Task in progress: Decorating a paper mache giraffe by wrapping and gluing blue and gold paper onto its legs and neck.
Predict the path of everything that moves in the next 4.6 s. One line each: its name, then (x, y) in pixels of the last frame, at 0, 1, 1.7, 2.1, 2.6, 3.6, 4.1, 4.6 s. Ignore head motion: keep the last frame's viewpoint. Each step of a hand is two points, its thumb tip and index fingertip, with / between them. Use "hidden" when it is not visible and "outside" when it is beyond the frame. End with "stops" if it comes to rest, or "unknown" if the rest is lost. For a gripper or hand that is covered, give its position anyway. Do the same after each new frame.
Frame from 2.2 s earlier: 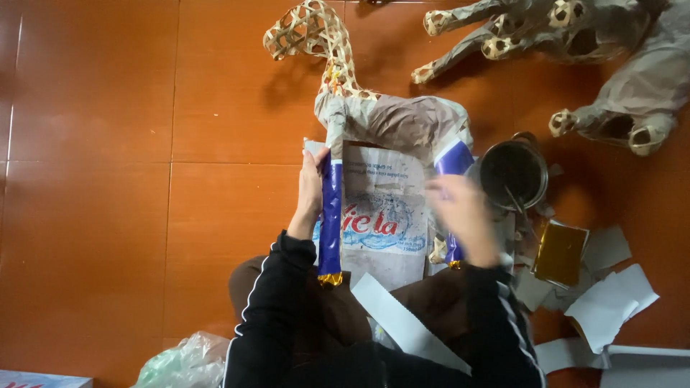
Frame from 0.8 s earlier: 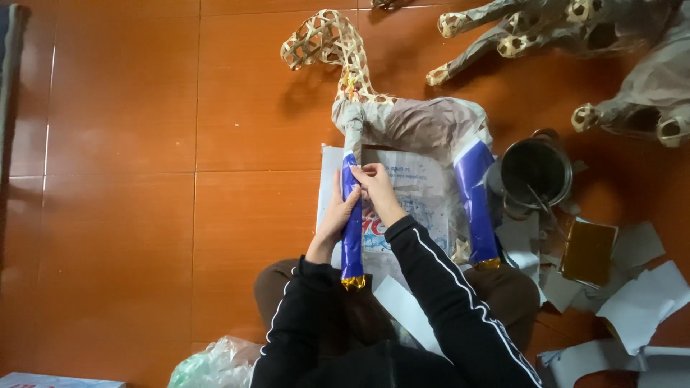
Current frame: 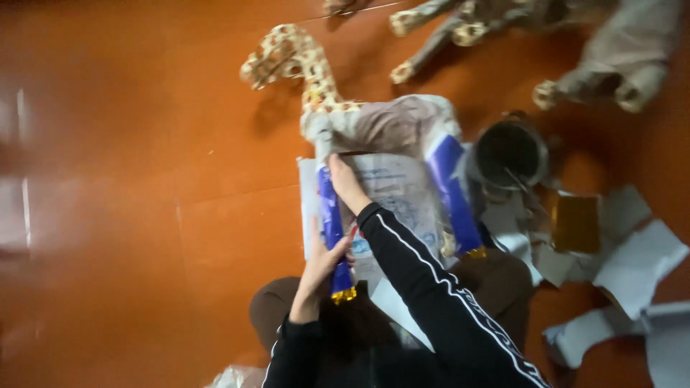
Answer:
paper mache giraffe with blue legs: (364, 127) (370, 121) (370, 123) (355, 128) (251, 135) (246, 183) (243, 186) (275, 192)
gold foil sheet with white back: hidden hidden hidden hidden hidden hidden (509, 233) (395, 277)
left hand: (351, 239)/(314, 215) (304, 251)/(304, 242) (326, 238)/(320, 232) (343, 243)/(332, 223) (324, 259)/(316, 237) (301, 278)/(300, 277) (337, 281)/(334, 280) (358, 284)/(381, 274)
right hand: (334, 154)/(326, 168) (429, 147)/(442, 137) (344, 195)/(355, 185) (337, 196)/(337, 177) (455, 232)/(453, 222) (543, 229)/(543, 234) (522, 241)/(530, 236) (421, 271)/(430, 263)

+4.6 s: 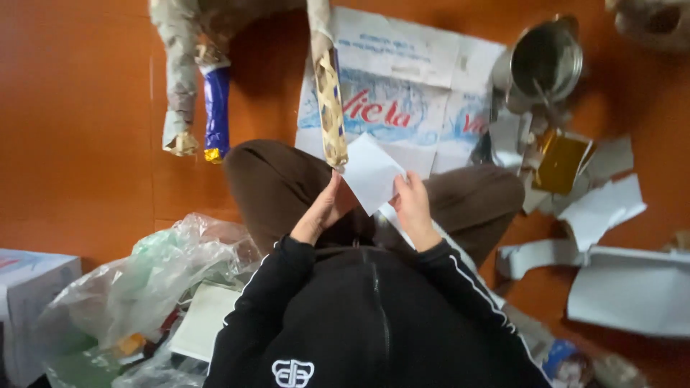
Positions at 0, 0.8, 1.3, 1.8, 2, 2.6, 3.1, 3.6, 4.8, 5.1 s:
paper mache giraffe with blue legs: (253, 9) (253, 9) (253, 9) outside outside outside outside outside outside outside
gold foil sheet with white back: (370, 172) (328, 164) (334, 155) (342, 145) (343, 150) (352, 155) stops
left hand: (331, 166)/(355, 166) (310, 147)/(326, 151) (319, 151)/(344, 152) (340, 146)/(340, 144) (340, 131)/(337, 126) (356, 135)/(329, 108) (359, 145)/(336, 115) (356, 146)/(332, 116) (361, 143)/(332, 118) (361, 142)/(332, 117)
right hand: (398, 173)/(407, 170) (389, 162)/(382, 154) (344, 153)/(347, 152) (342, 140)/(349, 126) (345, 137)/(350, 116) (362, 125)/(368, 122) (358, 125)/(366, 130) (355, 130)/(364, 136) (402, 121)/(403, 115) (384, 156)/(382, 155)

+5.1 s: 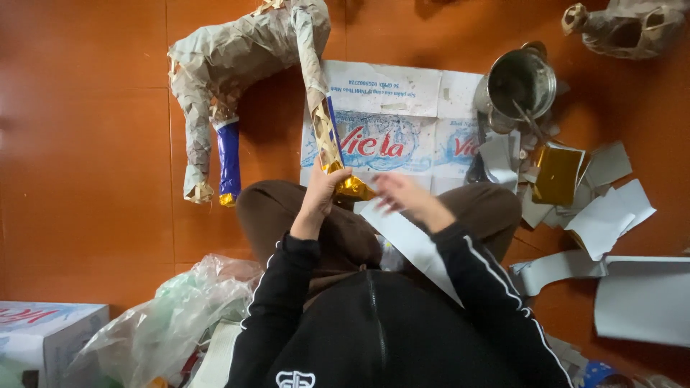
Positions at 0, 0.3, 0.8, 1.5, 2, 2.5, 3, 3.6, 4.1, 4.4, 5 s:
paper mache giraffe with blue legs: (259, 43) (262, 44) (262, 44) (263, 45) (258, 42) (257, 41) (259, 42) (288, 33) (275, 40) (260, 53) (273, 43)
gold foil sheet with white back: (349, 184) (348, 181) (342, 183) (341, 181) (339, 178) (333, 182) (332, 184) (339, 193) stops
long blue paper strip with white back: (412, 244) (412, 244) (412, 244) (412, 244) (412, 244) (382, 242) (384, 231) (526, 144) (490, 139) (497, 177) (396, 191)
left hand: (355, 171)/(328, 151) (357, 169)/(330, 149) (353, 166)/(334, 151) (353, 164)/(340, 153) (352, 169)/(338, 160) (345, 163)/(331, 155) (335, 153)/(329, 155) (345, 172)/(337, 165) (326, 166)/(341, 168) (293, 165)/(317, 161) (326, 178)/(319, 177)
right hand: (379, 180)/(378, 179) (345, 179)/(354, 180) (344, 179)/(353, 167) (341, 166)/(344, 150) (334, 202)/(340, 148) (381, 225)/(384, 195) (402, 200)/(405, 177) (534, 75)/(534, 72) (491, 94)/(488, 86) (461, 112)/(457, 91) (335, 194)/(323, 166)

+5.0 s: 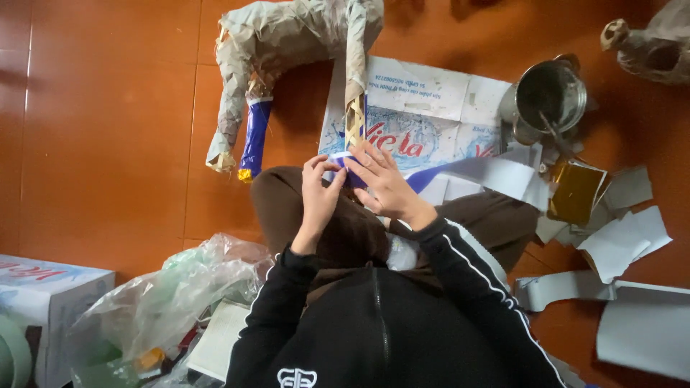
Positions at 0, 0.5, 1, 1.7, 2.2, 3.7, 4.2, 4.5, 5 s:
paper mache giraffe with blue legs: (310, 32) (314, 30) (315, 29) (299, 24) (304, 34) (318, 39) (312, 41) (307, 42) (279, 36)
gold foil sheet with white back: (354, 191) (358, 193) (365, 192) (369, 188) (371, 186) hidden (358, 203) (358, 201) (345, 200)
long blue paper strip with white back: (453, 172) (440, 171) (437, 169) (427, 163) (360, 163) (357, 84) (403, 133) (402, 149) (433, 142)
left hand: (346, 171)/(339, 170) (349, 167)/(344, 162) (363, 168)/(345, 153) (369, 170)/(346, 148) (375, 172)/(350, 146) (405, 135)/(404, 134) (374, 163)/(357, 154) (376, 166)/(358, 153) (353, 166)/(341, 143)
right hand: (354, 188)/(344, 159) (378, 172)/(381, 181) (373, 173)/(375, 174) (376, 171)/(372, 180) (350, 138)/(353, 142) (353, 178)/(371, 155) (376, 154)/(381, 169) (426, 138)/(426, 138) (476, 132)/(497, 120)

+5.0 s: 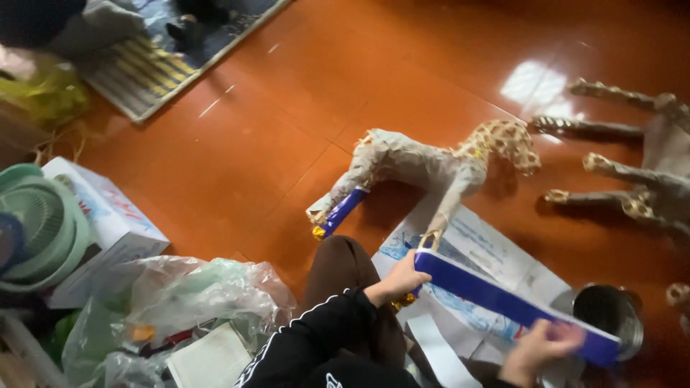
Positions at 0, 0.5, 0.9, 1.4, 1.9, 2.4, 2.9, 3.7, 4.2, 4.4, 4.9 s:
paper mache giraffe with blue legs: (429, 167) (429, 172) (432, 174) (429, 171) (450, 185) (448, 188) (442, 188) (435, 188) stops
gold foil sheet with white back: (402, 302) (409, 306) (405, 308) (400, 311) (406, 318) (405, 323) (399, 328) (387, 325) (390, 330) (393, 335) (391, 329)
long blue paper strip with white back: (507, 302) (468, 298) (433, 281) (409, 191) (460, 284) (468, 294) (429, 249) (478, 263) (427, 259) (430, 263) (424, 275)
left hand: (426, 279)/(424, 257) (437, 295)/(427, 259) (431, 306)/(424, 246) (454, 218)/(450, 185) (450, 280)/(437, 244) (442, 291)/(436, 247) (439, 244)/(417, 203) (446, 261)/(433, 235) (447, 279)/(436, 236) (444, 280)/(429, 230) (484, 238)/(485, 192)
right hand: (540, 321)/(564, 322) (419, 252)/(421, 259) (429, 252)/(432, 261) (414, 270)/(444, 250) (457, 273)/(447, 280) (435, 251)/(434, 259) (431, 251)/(432, 255) (449, 256)/(445, 271) (437, 231)/(431, 235) (446, 231)/(434, 238) (440, 250)/(443, 245)

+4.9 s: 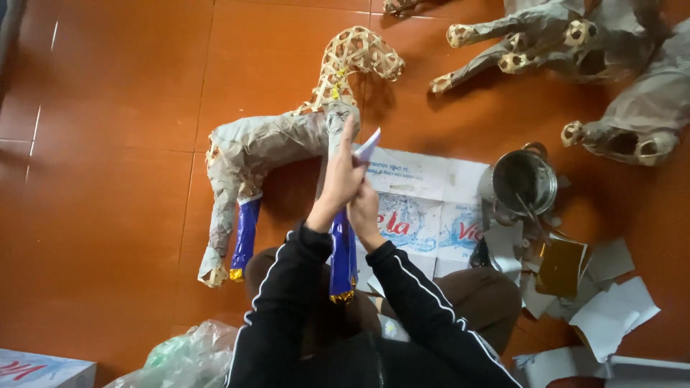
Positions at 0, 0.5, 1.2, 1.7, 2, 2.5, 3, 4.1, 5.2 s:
paper mache giraffe with blue legs: (296, 136) (293, 135) (294, 141) (297, 139) (293, 141) (291, 143) (285, 145) (283, 141) (289, 152)
long blue paper strip with white back: (342, 226) (351, 178) (340, 226) (334, 238) (330, 235) (330, 236) (335, 237) (342, 229) (341, 235)
thin glue brush: (530, 213) (530, 213) (530, 213) (530, 213) (536, 214) (544, 214) (538, 217) (339, 209) (520, 219)
left hand: (370, 159)/(343, 113) (352, 180)/(328, 165) (348, 192)/(309, 171) (330, 174)/(324, 161) (328, 175)/(319, 161) (326, 176)/(320, 160) (328, 176)/(320, 160) (292, 164)/(310, 150) (299, 169)/(330, 155)
right hand: (346, 188)/(345, 181) (354, 179)/(353, 187) (332, 162)/(331, 171) (343, 167)/(351, 154) (512, 202)/(510, 204) (538, 220)/(536, 219) (521, 229)/(520, 217) (370, 209)/(359, 201) (504, 219)/(510, 207)

